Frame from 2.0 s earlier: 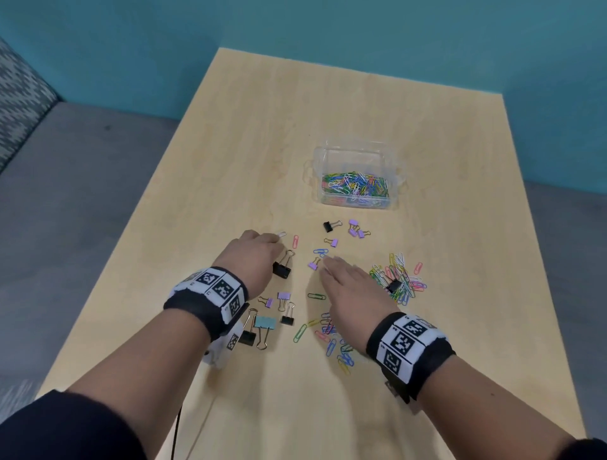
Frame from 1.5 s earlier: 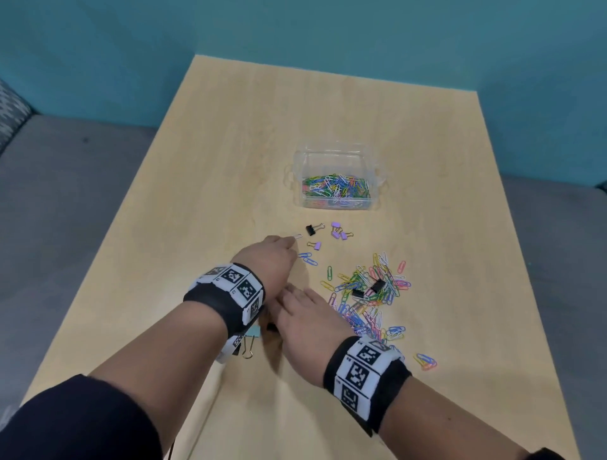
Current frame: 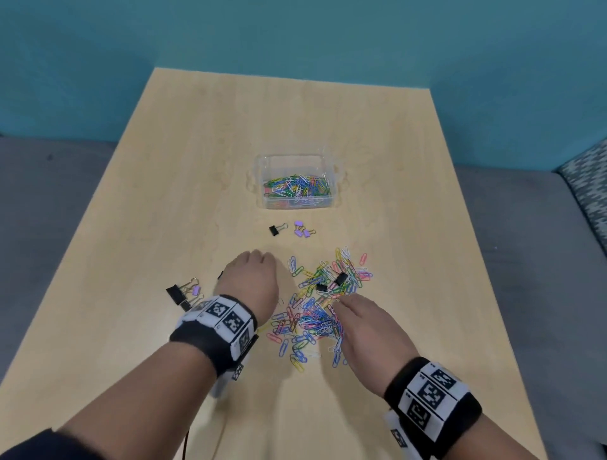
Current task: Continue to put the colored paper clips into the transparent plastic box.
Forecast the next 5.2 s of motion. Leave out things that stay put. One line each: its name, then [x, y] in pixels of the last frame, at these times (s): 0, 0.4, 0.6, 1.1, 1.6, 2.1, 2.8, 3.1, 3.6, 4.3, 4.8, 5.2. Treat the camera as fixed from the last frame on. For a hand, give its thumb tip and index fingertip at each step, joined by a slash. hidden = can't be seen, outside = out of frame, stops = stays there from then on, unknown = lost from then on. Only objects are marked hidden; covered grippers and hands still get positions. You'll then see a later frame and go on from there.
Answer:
bunch of colored paper clips: [318, 313] [345, 288] [350, 295] [320, 310] [320, 310] [320, 310] [320, 310] [335, 304] [324, 317] [331, 317] [308, 327] [313, 327]
small black binder clip: [322, 287] hidden hidden hidden [308, 287] [287, 271] [262, 253] stops
left hand: [268, 280]/[269, 260] [325, 288]/[327, 275] [326, 285]/[329, 275] [299, 282]/[302, 278] [303, 287]/[303, 279] [301, 301]/[298, 307] [255, 245]/[257, 241] [318, 304]/[310, 276] [284, 289]/[307, 269] [331, 371]/[322, 325] [306, 369]/[284, 328] [301, 346]/[301, 313]
right hand: [353, 337]/[335, 312] [356, 343]/[342, 328] [361, 332]/[350, 325] [343, 278]/[337, 270] [346, 282]/[335, 269] [356, 285]/[336, 268] [339, 239]/[330, 230] [367, 263]/[352, 246] [368, 283]/[348, 257] [361, 382]/[354, 336] [322, 321]/[327, 289] [327, 315]/[320, 291]

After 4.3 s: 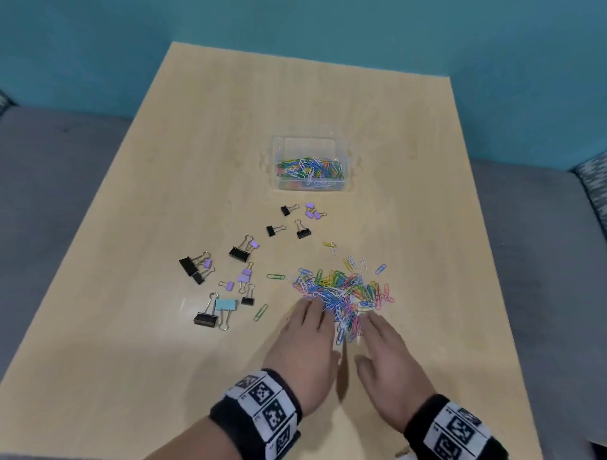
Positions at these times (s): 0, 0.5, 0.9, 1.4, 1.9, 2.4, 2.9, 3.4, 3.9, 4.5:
bunch of colored paper clips: [340, 294] [316, 302] [321, 303] [332, 310] [338, 299] [338, 302] [338, 306] [325, 173] [336, 303] [340, 324]
left hand: [335, 346]/[329, 303] [311, 343]/[292, 304] [308, 322]/[309, 291] [307, 326]/[312, 304] [328, 311]/[332, 283] [322, 295]/[329, 297] [319, 295]/[329, 296] [305, 178]/[303, 166] [290, 172]/[292, 162] [312, 344]/[318, 308]
right hand: [363, 359]/[359, 315] [329, 299]/[335, 269] [334, 294]/[329, 271] [362, 308]/[348, 285] [344, 318]/[342, 285] [359, 318]/[346, 295] [368, 303]/[355, 298] [354, 175]/[354, 162] [361, 176]/[356, 168] [361, 345]/[356, 307]

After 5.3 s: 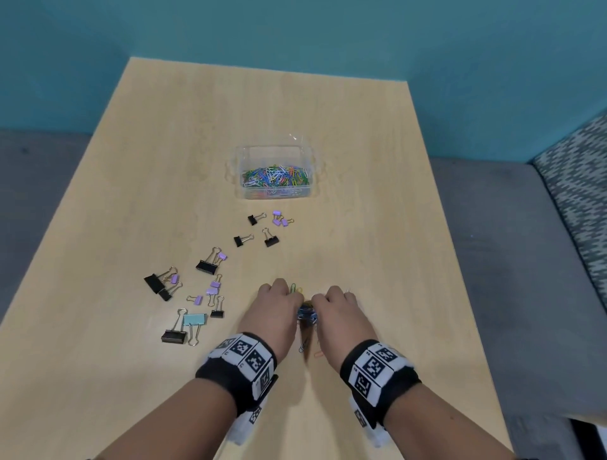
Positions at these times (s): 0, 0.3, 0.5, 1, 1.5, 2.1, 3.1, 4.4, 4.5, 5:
bunch of colored paper clips: [306, 313] [305, 313] [307, 312] [295, 227] [305, 309] [300, 312] [310, 314] [307, 303] [304, 280] [282, 146]
left hand: [281, 311]/[292, 311] [283, 307]/[290, 308] [291, 301]/[298, 301] [272, 229]/[274, 220] [263, 154]/[267, 146] [284, 326]/[282, 289] [299, 330]/[297, 282] [291, 294]/[294, 294] [287, 274]/[287, 272] [270, 147]/[267, 142]
right hand: [325, 339]/[316, 309] [334, 319]/[321, 308] [330, 307]/[324, 303] [321, 228]/[323, 224] [284, 144]/[290, 149] [309, 304]/[311, 272] [313, 342]/[322, 285] [322, 299]/[323, 299] [320, 283]/[321, 281] [290, 149]/[295, 147]

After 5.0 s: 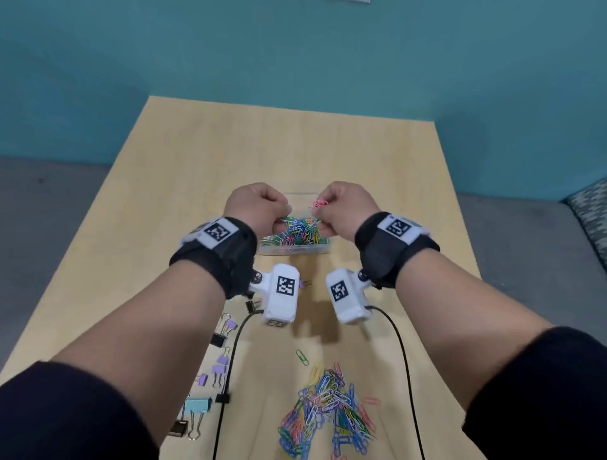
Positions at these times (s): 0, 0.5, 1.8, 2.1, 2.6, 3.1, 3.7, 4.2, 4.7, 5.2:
bunch of colored paper clips: [303, 214] [325, 415] [327, 414] [328, 416] [330, 412] [307, 236] [323, 424] [331, 441] [335, 426] [329, 397]
left hand: [290, 209]/[287, 206] [317, 368]/[317, 346] [292, 419]/[312, 401] [291, 409]/[311, 400] [299, 406]/[310, 402] [277, 234]/[282, 228] [310, 360]/[313, 336] outside outside/[303, 412] [311, 415]/[324, 400]
right hand: [312, 210]/[317, 208] [347, 356]/[329, 338] [358, 443]/[341, 401] [364, 420]/[343, 407] [356, 408]/[351, 405] [325, 230]/[330, 222] [344, 356]/[340, 318] outside/[359, 457] [358, 457]/[358, 416] [355, 427]/[337, 400]

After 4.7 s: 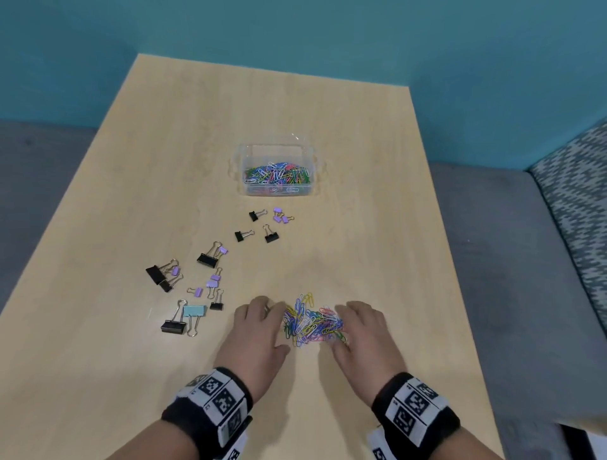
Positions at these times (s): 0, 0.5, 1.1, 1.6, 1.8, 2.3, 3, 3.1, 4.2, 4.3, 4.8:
bunch of colored paper clips: [312, 323] [308, 309] [306, 316] [302, 284] [293, 216] [312, 321] [312, 321] [312, 321] [310, 310] [309, 312] [313, 315]
left hand: [284, 350]/[286, 313] [292, 316]/[303, 306] [284, 306]/[294, 307] [276, 267]/[283, 264] [265, 205]/[270, 200] [256, 151]/[270, 141] [280, 307]/[293, 295] [272, 324]/[285, 310] [292, 312]/[304, 308] [290, 309]/[300, 309] [288, 314]/[299, 313]
right hand: [330, 342]/[332, 314] [329, 324]/[314, 305] [336, 317]/[322, 309] [325, 276]/[324, 271] [317, 205]/[319, 197] [299, 140]/[292, 137] [299, 219]/[309, 196] [300, 222]/[310, 199] [329, 315]/[314, 308] [330, 314]/[316, 309] [329, 314]/[323, 314]

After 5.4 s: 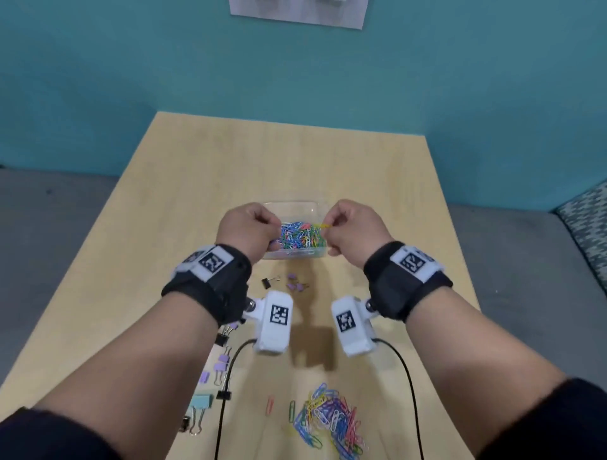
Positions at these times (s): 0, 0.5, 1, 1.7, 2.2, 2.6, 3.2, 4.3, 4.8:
bunch of colored paper clips: [303, 230] [326, 419] [327, 427] [331, 409] [329, 385] [310, 243] [329, 414] [331, 421] [333, 418]
left hand: [273, 235]/[277, 229] [276, 273]/[278, 261] [320, 449]/[322, 385] [298, 402]/[308, 400] [299, 389]/[303, 385] [285, 248]/[284, 242] [298, 352]/[291, 329] [297, 459]/[299, 398] [291, 417]/[309, 405]
right hand: [326, 234]/[328, 230] [340, 286]/[343, 261] [331, 452]/[331, 384] [365, 410]/[353, 404] [360, 392]/[362, 389] [333, 246]/[340, 240] [338, 363]/[336, 321] [362, 459]/[363, 401] [365, 420]/[348, 411]

